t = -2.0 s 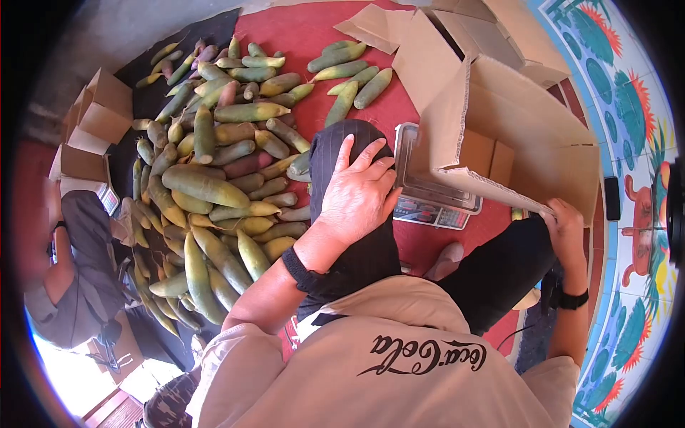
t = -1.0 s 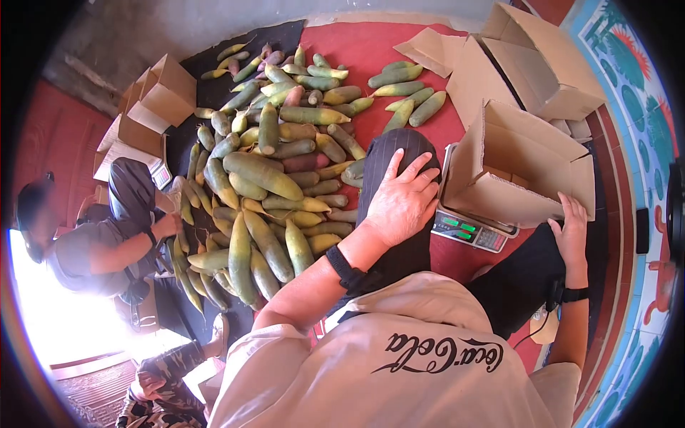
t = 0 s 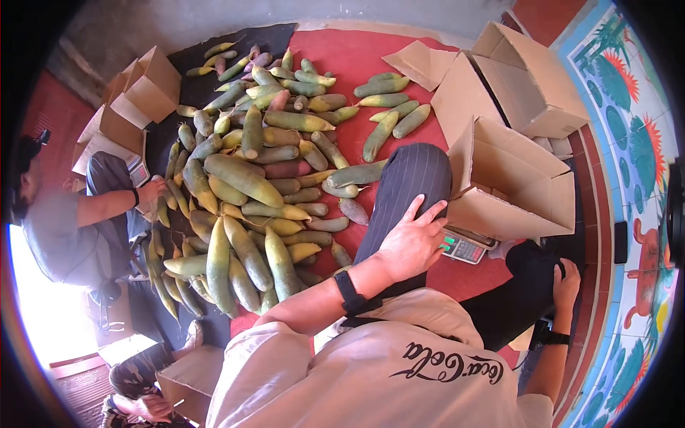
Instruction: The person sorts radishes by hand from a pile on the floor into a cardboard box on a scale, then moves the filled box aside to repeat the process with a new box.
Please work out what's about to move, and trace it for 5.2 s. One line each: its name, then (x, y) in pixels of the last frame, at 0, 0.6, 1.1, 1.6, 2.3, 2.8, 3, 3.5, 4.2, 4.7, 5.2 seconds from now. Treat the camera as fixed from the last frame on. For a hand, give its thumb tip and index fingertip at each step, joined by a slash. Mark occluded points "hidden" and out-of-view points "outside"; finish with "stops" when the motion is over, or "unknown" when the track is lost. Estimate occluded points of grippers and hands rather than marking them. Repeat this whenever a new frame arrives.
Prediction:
long green radish: (359, 174) (359, 174) (359, 174) (381, 163) (367, 173) (399, 100) (459, 91) (535, 279) (523, 253) (558, 226) (542, 197)
left hand: (439, 252)/(441, 236) (442, 177)/(441, 160) (343, 185)/(331, 174) (350, 197)/(338, 178) (345, 207)/(338, 215) (328, 171)/(334, 173) (352, 181)/(354, 172) (471, 301)/(478, 267) (496, 217)/(490, 186) (473, 212)/(482, 175) (468, 203)/(472, 188)
right hand: (559, 268)/(564, 259) (561, 272)/(563, 266) (559, 271)/(561, 265) (557, 263)/(559, 258) (557, 262)/(559, 257) (559, 259)/(560, 254) (562, 259)/(564, 251) (558, 282)/(577, 257) (541, 306)/(566, 285) (561, 286)/(582, 270) (566, 237)/(574, 227)

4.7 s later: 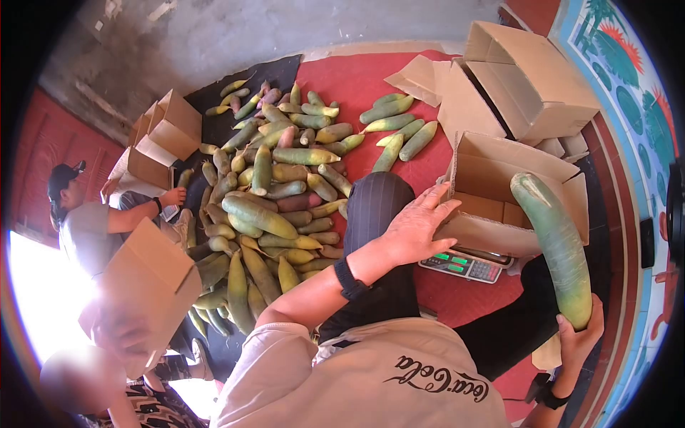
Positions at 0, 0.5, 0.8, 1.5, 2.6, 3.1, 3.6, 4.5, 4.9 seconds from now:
long green radish: (557, 246) (538, 215) (516, 203) (492, 201) hidden hidden hidden hidden hidden
thick yellow-green radish: (288, 275) (288, 275) (288, 275) (288, 275) (288, 275) (297, 296) (292, 279) (279, 236) (253, 232)
left hand: (452, 240)/(459, 200) (451, 230)/(453, 214) (454, 230)/(452, 219) (453, 227)/(448, 221) (433, 211)/(434, 182) (299, 271)/(279, 259) (302, 278)/(277, 266) (272, 220)/(252, 208) (199, 237)/(188, 191)
right hand: (558, 317)/(588, 295) (564, 259)/(578, 245) (543, 225)/(562, 217) (495, 200)/(506, 209) (551, 242)/(551, 226) (576, 274)/(578, 265) (573, 274)/(574, 266) (572, 277)/(574, 271) (559, 288)/(564, 280)

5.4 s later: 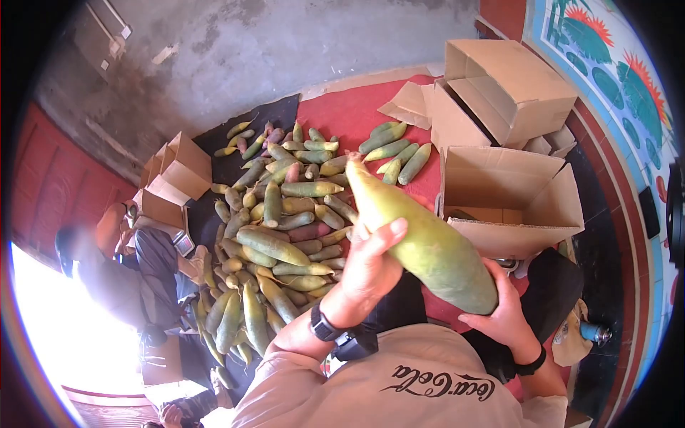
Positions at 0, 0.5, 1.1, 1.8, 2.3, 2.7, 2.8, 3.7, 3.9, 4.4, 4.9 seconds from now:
thick yellow-green radish: (426, 240) (511, 213) (518, 197) (489, 198) (491, 200) (498, 205) (499, 205) (493, 214) stops
left hand: (403, 224)/(407, 191) (455, 212)/(449, 185) (455, 228)/(456, 218) (454, 227)/(450, 224) (454, 226)/(450, 223) (455, 226)/(450, 224) (455, 225)/(450, 223) (458, 224)/(455, 213) (461, 223)/(458, 208) (460, 219)/(459, 213) (460, 224)/(457, 221)
right hand: (462, 319)/(482, 264) (547, 283)/(558, 243) (550, 221)/(554, 199) (508, 207)/(507, 188) (509, 210)/(508, 200) (519, 209)/(519, 202) (522, 206)/(522, 199) (577, 229)/(580, 214) (581, 223)/(587, 211) (575, 225)/(577, 213) (575, 229)/(576, 216)

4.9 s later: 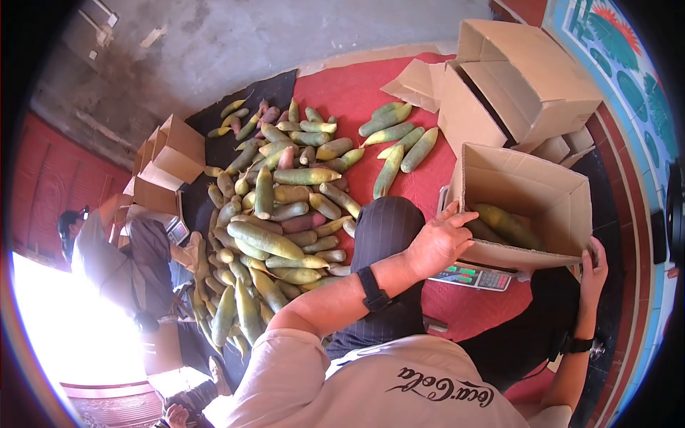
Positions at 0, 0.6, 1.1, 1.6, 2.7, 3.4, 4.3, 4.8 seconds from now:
large olive-green radish: (264, 240) (264, 240) (264, 240) (266, 241) (326, 268) stops
gray-green radish with yellow tip: (300, 238) (300, 238) (300, 238) (300, 238) (300, 238) (300, 238) (301, 241) (324, 245)
left hand: (468, 243)/(465, 239) (413, 212)/(418, 198) (286, 255)/(284, 242) (286, 249)/(289, 243) (330, 287)/(324, 268) (304, 250)/(298, 231) (306, 254)/(307, 240) (324, 245)/(311, 237)
right hand: (587, 252)/(591, 239) (591, 249)/(596, 234) (595, 252)/(601, 239) (596, 250)/(601, 240) (598, 251)/(603, 241) (602, 249)/(607, 240) (599, 249)/(604, 241) (597, 253)/(603, 244)

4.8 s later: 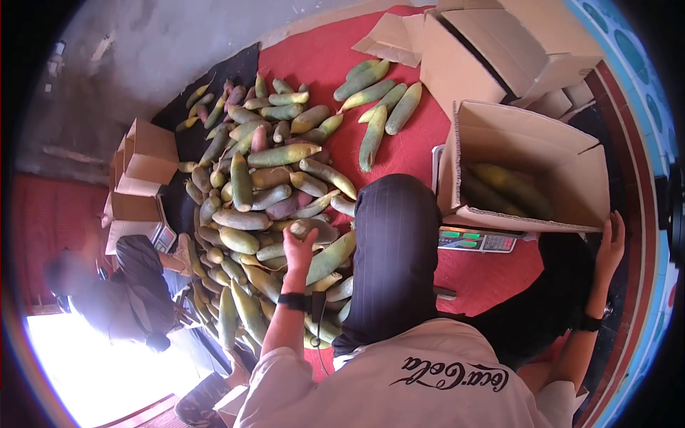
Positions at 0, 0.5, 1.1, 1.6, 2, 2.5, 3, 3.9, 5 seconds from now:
gray-green radish with yellow tip: (314, 230) (344, 207) (554, 236) (553, 186) (526, 198) (493, 210) stops
left hand: (314, 230)/(299, 224) (251, 227)/(266, 179) (486, 242)/(479, 189) (473, 245)/(486, 211) (470, 242)/(485, 214) (367, 201)/(364, 180) (333, 233)/(324, 223) (339, 250)/(329, 238) (282, 259)/(263, 262)
right hand: (610, 222)/(615, 212) (600, 269)/(615, 241) (564, 293)/(586, 258) (570, 202)/(579, 183) (573, 186)/(572, 182) (606, 251)/(607, 240) (604, 251)/(605, 242) stops

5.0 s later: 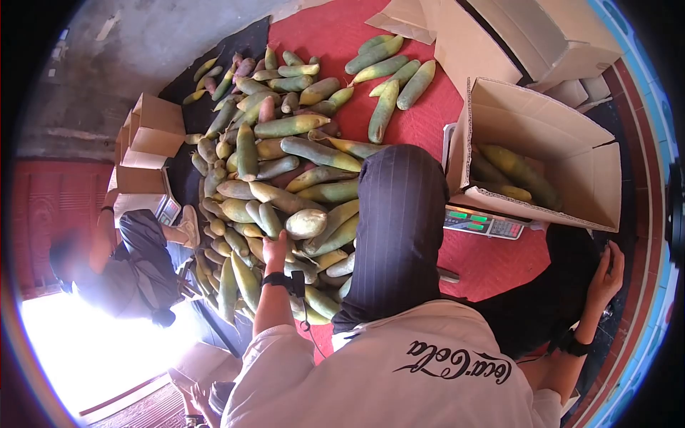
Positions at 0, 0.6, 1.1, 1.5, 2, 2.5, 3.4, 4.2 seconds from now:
small green radish: (273, 230) (298, 194) (490, 295) (593, 191) (556, 162) hidden hidden hidden
green radish with long root: hidden hidden (268, 268) (268, 268) (268, 268) (268, 268) (271, 256) (384, 229)
left hand: (285, 231)/(266, 234) (299, 206)/(305, 195) (464, 321)/(490, 275) (455, 239)/(461, 209) (449, 234)/(460, 216) (299, 181)/(300, 175) (292, 228)/(292, 230) (359, 296)/(378, 251)
right hand: (610, 250)/(611, 241) (604, 254)/(606, 244) (504, 309)/(524, 275) (604, 234)/(623, 210) (581, 174)/(584, 158) (620, 228)/(622, 219) (610, 247)/(611, 239) (569, 274)/(573, 253)

